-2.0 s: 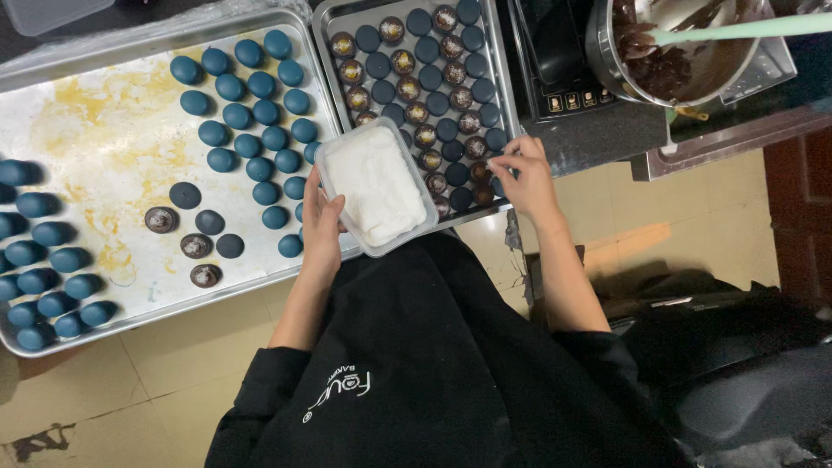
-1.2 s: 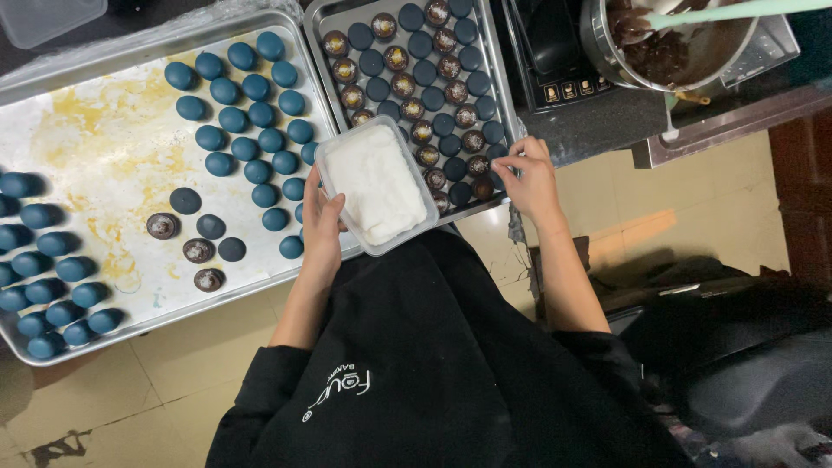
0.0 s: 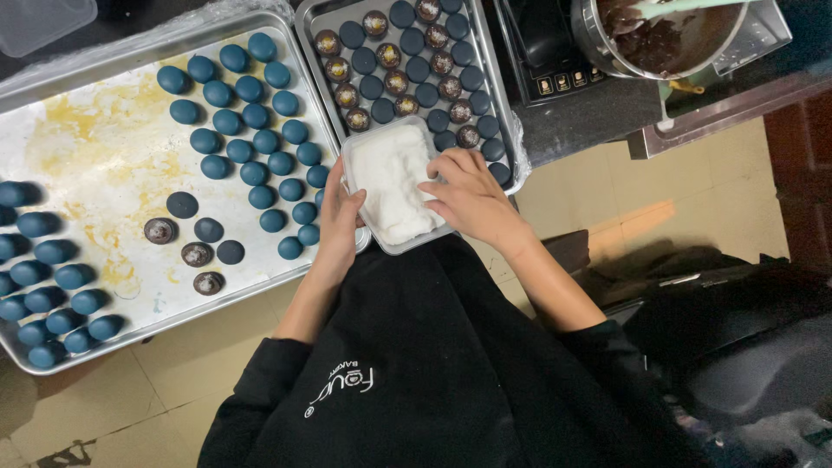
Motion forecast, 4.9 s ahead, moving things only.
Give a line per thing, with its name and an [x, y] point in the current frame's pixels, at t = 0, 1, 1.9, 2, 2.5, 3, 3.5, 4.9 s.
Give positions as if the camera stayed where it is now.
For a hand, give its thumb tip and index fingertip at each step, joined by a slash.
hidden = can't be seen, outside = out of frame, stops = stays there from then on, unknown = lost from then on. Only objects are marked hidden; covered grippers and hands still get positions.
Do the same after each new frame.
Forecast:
clear plastic tub of white powder: [395, 185] [391, 180] [379, 183] [380, 186] [360, 209] [296, 226] [270, 228] [270, 229]
left hand: [360, 196]/[346, 158] [353, 191]/[336, 154] [341, 195]/[325, 160] [342, 198]/[328, 161] [328, 221]/[306, 180] [265, 250]/[239, 221] [239, 255]/[212, 228] [238, 255]/[211, 227]
right hand: [432, 210]/[424, 192] [496, 187]/[499, 181] [495, 188]/[497, 180] [482, 186]/[486, 179] [357, 219]/[353, 210] [301, 234]/[299, 226] [352, 60]/[353, 53] [354, 86]/[356, 77]

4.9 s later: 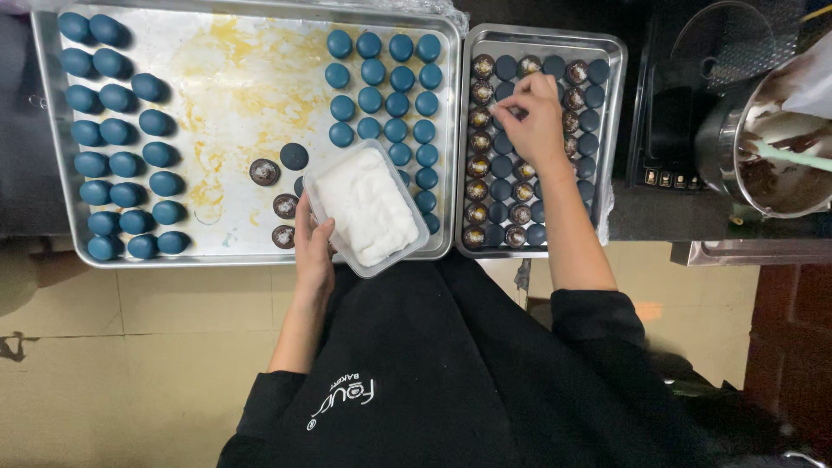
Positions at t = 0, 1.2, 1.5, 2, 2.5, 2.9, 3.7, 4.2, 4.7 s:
clear plastic tub of white powder: [365, 208] [379, 200] [386, 198] [401, 202] [426, 212] [419, 202] [400, 199] [385, 200] [378, 203]
left hand: [331, 222]/[311, 185] [340, 213]/[325, 175] [350, 211]/[337, 172] [364, 213]/[347, 174] [395, 219]/[385, 177] [385, 209]/[372, 170] [365, 212]/[350, 174] [352, 213]/[333, 179] [346, 217]/[324, 184]
right hand: [495, 113]/[502, 107] [491, 239]/[497, 232] [489, 230]/[495, 225] [475, 199]/[478, 185] [447, 243]/[450, 235] [527, 237]/[533, 232] [543, 179]/[548, 174] [542, 111]/[546, 107] [543, 60]/[548, 59]

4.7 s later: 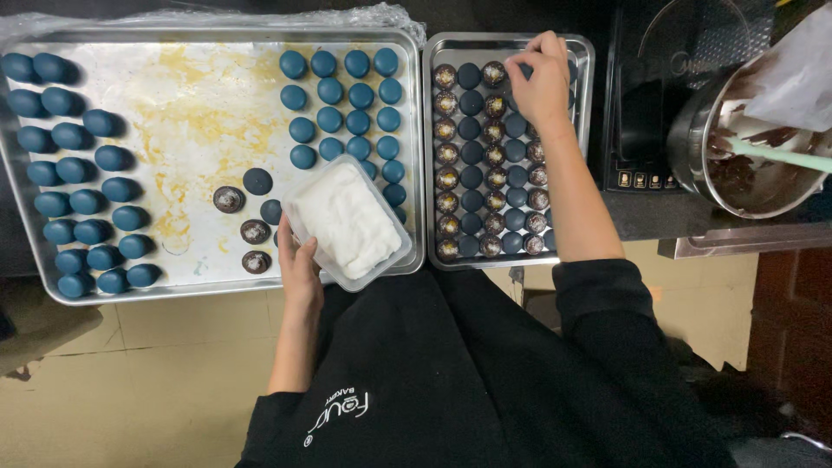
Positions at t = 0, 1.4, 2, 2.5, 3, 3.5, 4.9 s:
clear plastic tub of white powder: [347, 222] [365, 222] [378, 223] [392, 229] [295, 232] [198, 164] [232, 95]
clear plastic lid: hidden outside outside outside outside outside [225, 91]
left hand: [314, 240]/[291, 207] [331, 238]/[311, 202] [344, 238]/[326, 198] [357, 239]/[342, 196] [264, 259]/[236, 226] [167, 204]/[134, 183] [199, 95]/[154, 48]
right hand: [508, 65]/[513, 64] [551, 121]/[556, 119] [545, 189]/[551, 184] [515, 197]/[516, 192] [306, 275]/[303, 269] [258, 8]/outside [268, 47]/[273, 40]

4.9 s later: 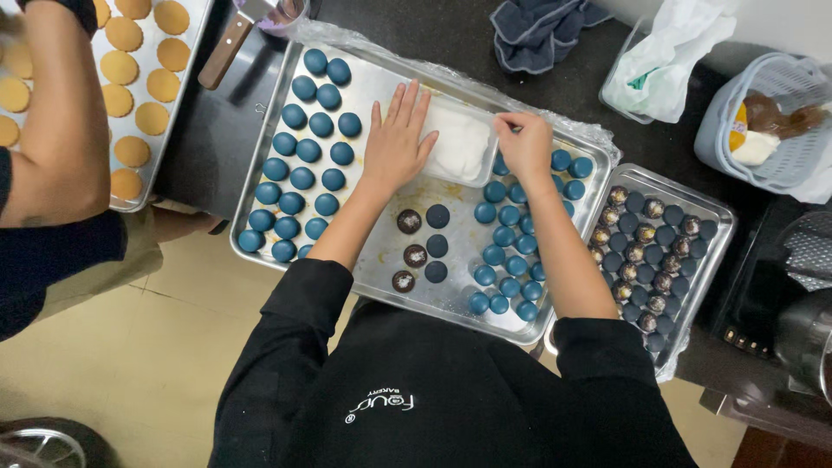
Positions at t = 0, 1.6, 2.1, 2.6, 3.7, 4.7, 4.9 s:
clear plastic tub of white powder: [449, 142] [437, 22] [462, 18] stops
clear plastic lid: [449, 138] [439, 19] [463, 15] stops
left hand: [435, 135]/[425, 90] outside/[434, 9] [552, 116]/[559, 109] [445, 229]/[447, 218] [610, 365]/[613, 364] [602, 360]/[605, 355] [602, 359]/[605, 355]
right hand: [498, 120]/[500, 115] [625, 304]/[615, 307] [679, 129]/[652, 153] [736, 137]/[727, 136] [679, 306]/[692, 295] [688, 235]/[704, 215] [688, 235]/[704, 214]

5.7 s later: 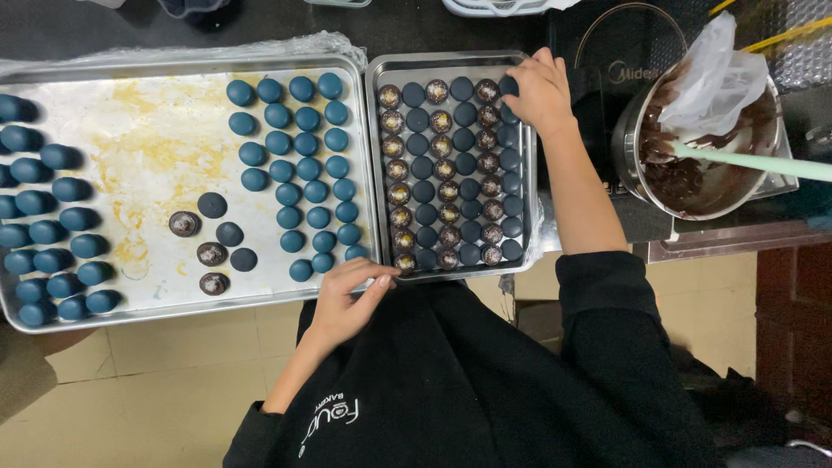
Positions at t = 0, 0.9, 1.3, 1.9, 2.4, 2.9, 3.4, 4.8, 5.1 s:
plain dark macaron shell: [508, 86] [503, 85] [489, 89] [489, 87] [492, 83] [464, 228] [480, 255] [437, 278] [451, 263]
ganache-topped macaron shell: [486, 90] [486, 90] [486, 90] [488, 91] [489, 89] [455, 230] [471, 256] [428, 278] [443, 265]
left hand: [388, 277]/[395, 271] [387, 277]/[395, 271] [384, 276]/[392, 271] [381, 275]/[389, 270] [379, 273]/[387, 268] [446, 256]/[442, 212] [466, 273]/[460, 231] [427, 297]/[428, 255] [437, 266]/[444, 238]
right hand: [503, 100]/[507, 72] [495, 100]/[502, 72] [484, 105]/[489, 76] [481, 104]/[486, 75] [482, 99]/[488, 70] [460, 253]/[458, 207] [472, 282]/[476, 234] [430, 306]/[437, 260] [449, 300]/[449, 242]

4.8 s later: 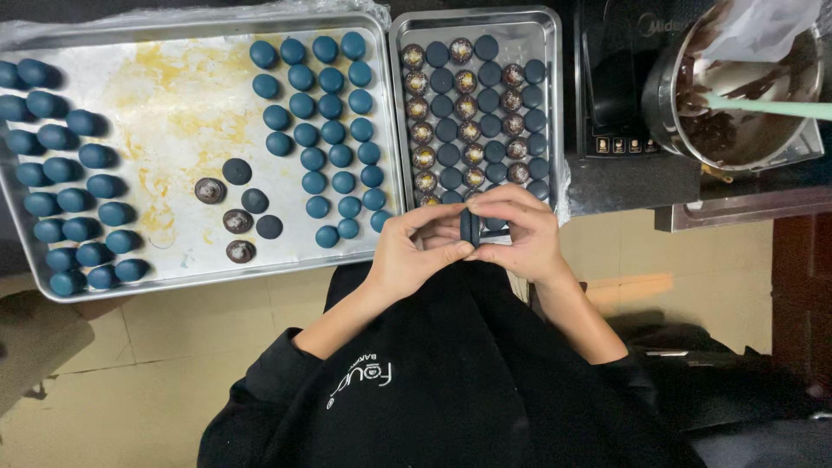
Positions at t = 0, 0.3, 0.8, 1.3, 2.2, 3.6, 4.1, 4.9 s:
plain dark macaron shell: [474, 227] [487, 213] [508, 206] [478, 168] [287, 172] hidden hidden hidden
ganache-topped macaron shell: [465, 227] [480, 214] [503, 206] [471, 171] [285, 177] hidden hidden hidden
plain dark macaron shell: [237, 170] [237, 170] [237, 170] [237, 170] [237, 170] [215, 187] [216, 188] [239, 244]
ganache-topped macaron shell: [209, 190] [209, 190] [209, 190] [209, 190] [209, 190] [209, 190] [213, 193] [223, 253]
left hand: [463, 250]/[462, 209] [472, 218]/[477, 192] [492, 209]/[493, 197] [436, 211]/[444, 202] [276, 273]/[287, 260] [205, 285]/[203, 274] [203, 289]/[202, 279] [242, 270]/[238, 236]
right hand: [468, 257]/[474, 210] [487, 249]/[487, 190] [507, 231]/[503, 186] [475, 191]/[471, 146] [292, 186]/[285, 160] [230, 201]/[205, 181] [231, 202]/[203, 180] [245, 269]/[202, 236]

